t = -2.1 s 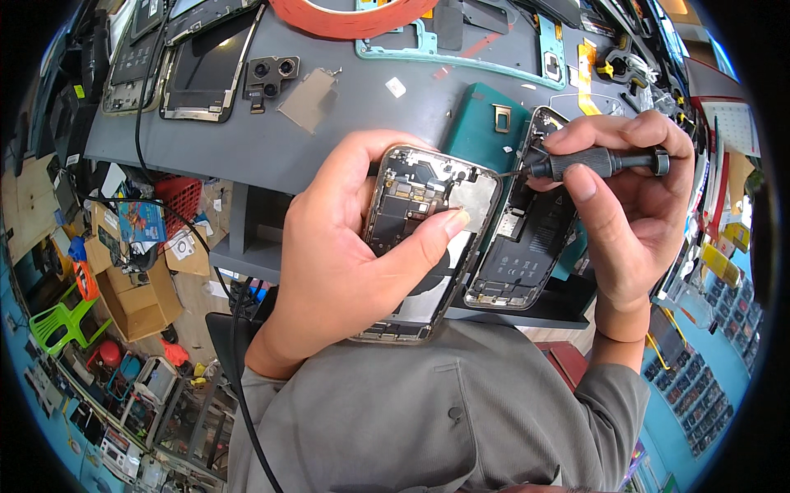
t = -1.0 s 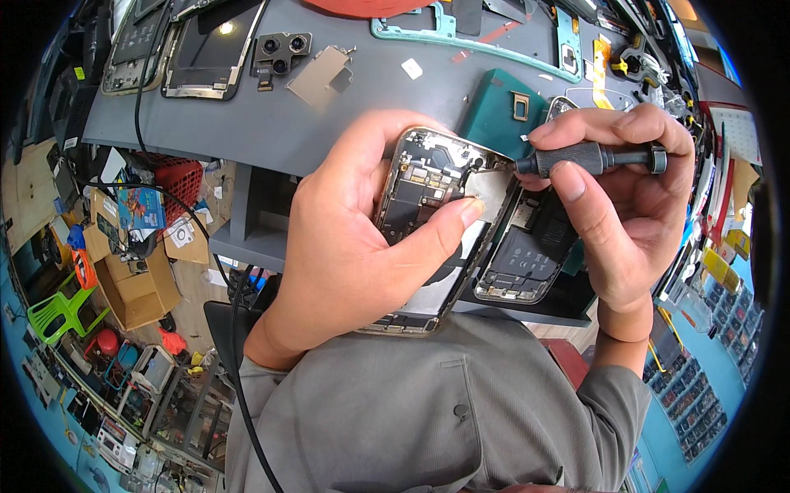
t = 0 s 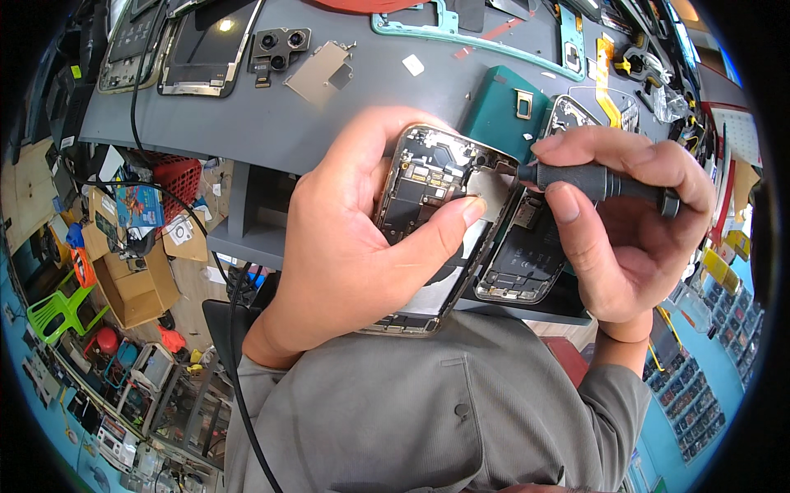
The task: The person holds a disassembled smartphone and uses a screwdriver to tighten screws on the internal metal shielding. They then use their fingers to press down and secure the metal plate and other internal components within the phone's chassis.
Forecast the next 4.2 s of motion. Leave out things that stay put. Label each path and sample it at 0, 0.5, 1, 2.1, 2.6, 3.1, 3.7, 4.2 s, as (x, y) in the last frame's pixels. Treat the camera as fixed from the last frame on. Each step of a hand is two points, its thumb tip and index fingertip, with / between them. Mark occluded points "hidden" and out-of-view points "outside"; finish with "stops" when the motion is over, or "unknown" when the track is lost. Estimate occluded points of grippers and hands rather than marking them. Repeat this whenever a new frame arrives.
open gold-framed smartphone chassis: (437, 229) (438, 229) (441, 230) (439, 230) (436, 232) (436, 244) (440, 272) (447, 278)
dark gray precision screwdriver: (584, 184) (561, 233) (567, 227) (567, 218) (565, 221) (656, 155) (559, 165) (566, 169)
right hand: (555, 205)/(637, 149) (523, 233)/(570, 206) (521, 225)/(580, 177) (523, 224)/(586, 175) (510, 216)/(566, 163) (648, 186)/(652, 156) (536, 241)/(532, 210) (528, 235)/(533, 214)

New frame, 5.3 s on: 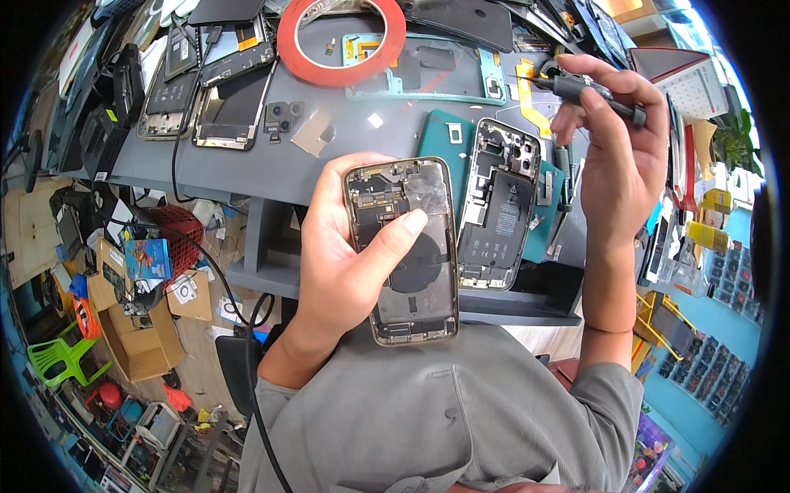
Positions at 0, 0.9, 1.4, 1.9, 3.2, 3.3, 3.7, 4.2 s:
open gold-framed smartphone chassis: (406, 250) (404, 238) (402, 236) (404, 237) (413, 228) stops
dark gray precision screwdriver: (585, 96) (514, 80) (509, 78) (542, 141) (501, 181) (503, 181) stops
left hand: (413, 217)/(388, 162) (417, 222)/(378, 140) (417, 225)/(381, 139) (416, 227)/(376, 130) (422, 225)/(411, 201) (422, 224)/(411, 201) (423, 223)/(410, 202) (429, 226)/(413, 200)
right hand: (596, 97)/(602, 82) (506, 84)/(521, 73) (502, 83)/(517, 72) (543, 142)/(568, 116) (512, 171)/(525, 148) (512, 170)/(527, 147) (510, 174)/(527, 148) (515, 176)/(532, 150)

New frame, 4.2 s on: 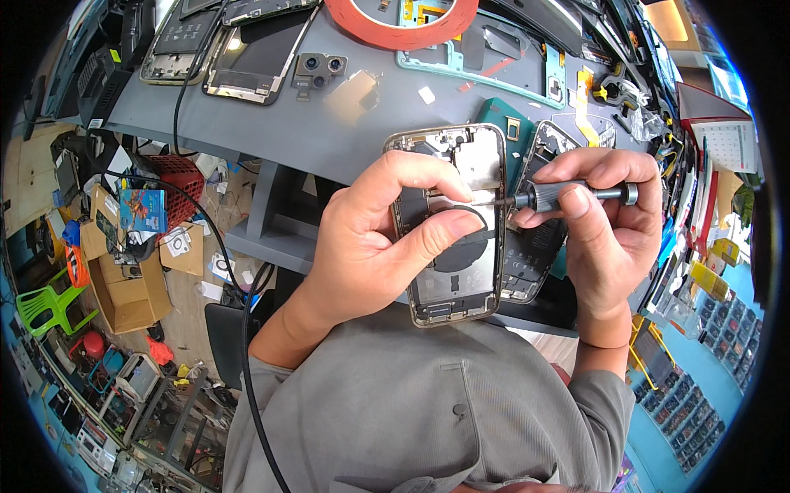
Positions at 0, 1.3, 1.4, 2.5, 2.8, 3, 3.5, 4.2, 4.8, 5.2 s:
dark gray precision screwdriver: (562, 197) (560, 199) (560, 199) (551, 229) (550, 229) (549, 228) (545, 227) (539, 230) (531, 230) (533, 227)
left hand: (466, 226)/(454, 193) (462, 220)/(453, 193) (462, 221)/(453, 193) (466, 218)/(411, 81) (467, 217)/(407, 77) (466, 215)/(405, 75) (465, 217)/(407, 75) (471, 220)/(417, 78) (476, 225)/(426, 81) (478, 223)/(426, 79)
right hand: (572, 194)/(592, 170) (568, 200)/(592, 179) (569, 200)/(592, 178) (520, 238)/(582, 235) (516, 237)/(581, 234) (515, 236)/(581, 232) (513, 235)/(572, 231) (516, 218)/(549, 198) (490, 234)/(525, 172) (493, 232)/(537, 179)

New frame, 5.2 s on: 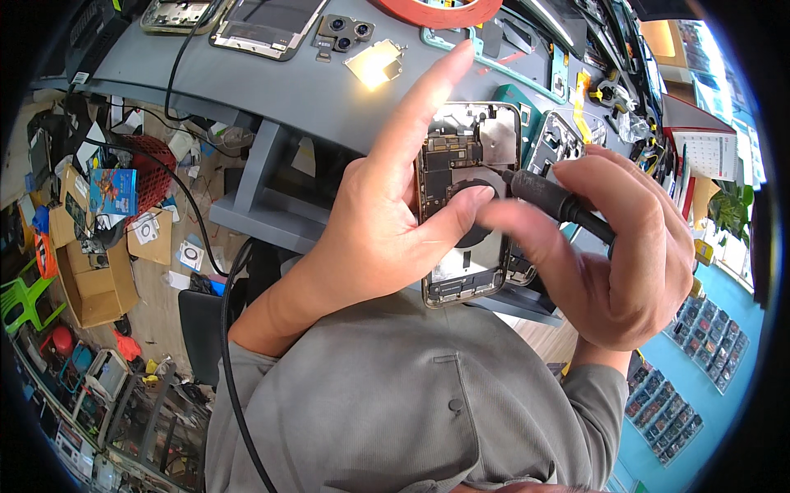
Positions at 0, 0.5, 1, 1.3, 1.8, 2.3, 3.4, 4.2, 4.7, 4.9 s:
dark gray precision screwdriver: (557, 202) (559, 206) (554, 202) (601, 96) (580, 84) (610, 153) (577, 174) (576, 191) stops
left hand: (492, 201)/(454, 57) (491, 204)/(454, 59) (492, 196)/(441, 52) (482, 196)/(445, 56) (478, 195)/(437, 53) (485, 199)/(461, 84) (471, 196)/(468, 166) stops
right hand: (511, 208)/(571, 155) (498, 216)/(563, 161) (510, 206)/(571, 158) (577, 93)/(605, 80) (559, 81)/(587, 70) (600, 144)/(620, 119) (566, 178)/(593, 144) (551, 203)/(602, 165) stops

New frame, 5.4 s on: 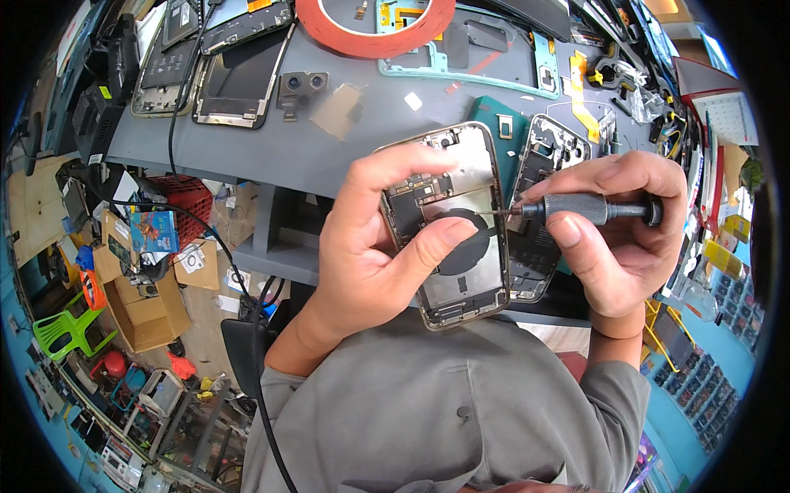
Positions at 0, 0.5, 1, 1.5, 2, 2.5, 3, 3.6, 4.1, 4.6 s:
dark gray precision screwdriver: (578, 210) (587, 209) (581, 207) (576, 209) (568, 222) (573, 205) (571, 200) (572, 196) (566, 210) (563, 220)
left hand: (461, 232)/(438, 156) (451, 216)/(393, 97) (453, 213)/(384, 95) (455, 214)/(389, 95) (452, 211)/(391, 94) (452, 211)/(398, 95) stops
right hand: (552, 228)/(609, 172) (557, 215)/(623, 181) (551, 212)/(616, 182) (543, 212)/(607, 186) (535, 220)/(576, 191) (541, 213)/(583, 159) (535, 209)/(581, 160) (532, 200)/(579, 158) (528, 213)/(569, 171) (543, 219)/(571, 195)

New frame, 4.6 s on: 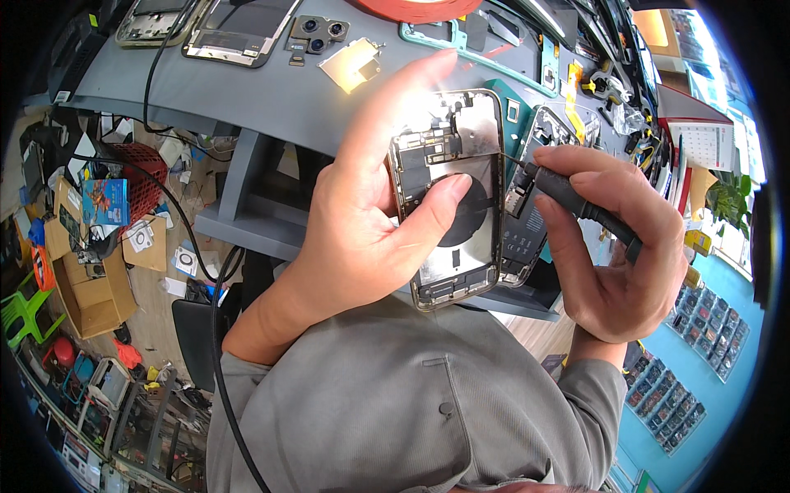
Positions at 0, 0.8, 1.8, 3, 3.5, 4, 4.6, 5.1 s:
dark gray precision screwdriver: (573, 200) (563, 203) (580, 174) (576, 169) (577, 164) (576, 165) (634, 162) (611, 102)
right hand: (547, 200)/(590, 174) (533, 194)/(572, 170) (559, 181)/(591, 147) (536, 184)/(592, 131) (534, 170)/(587, 127) (538, 169)/(585, 126) (596, 155)/(645, 128) (592, 106)/(618, 81)

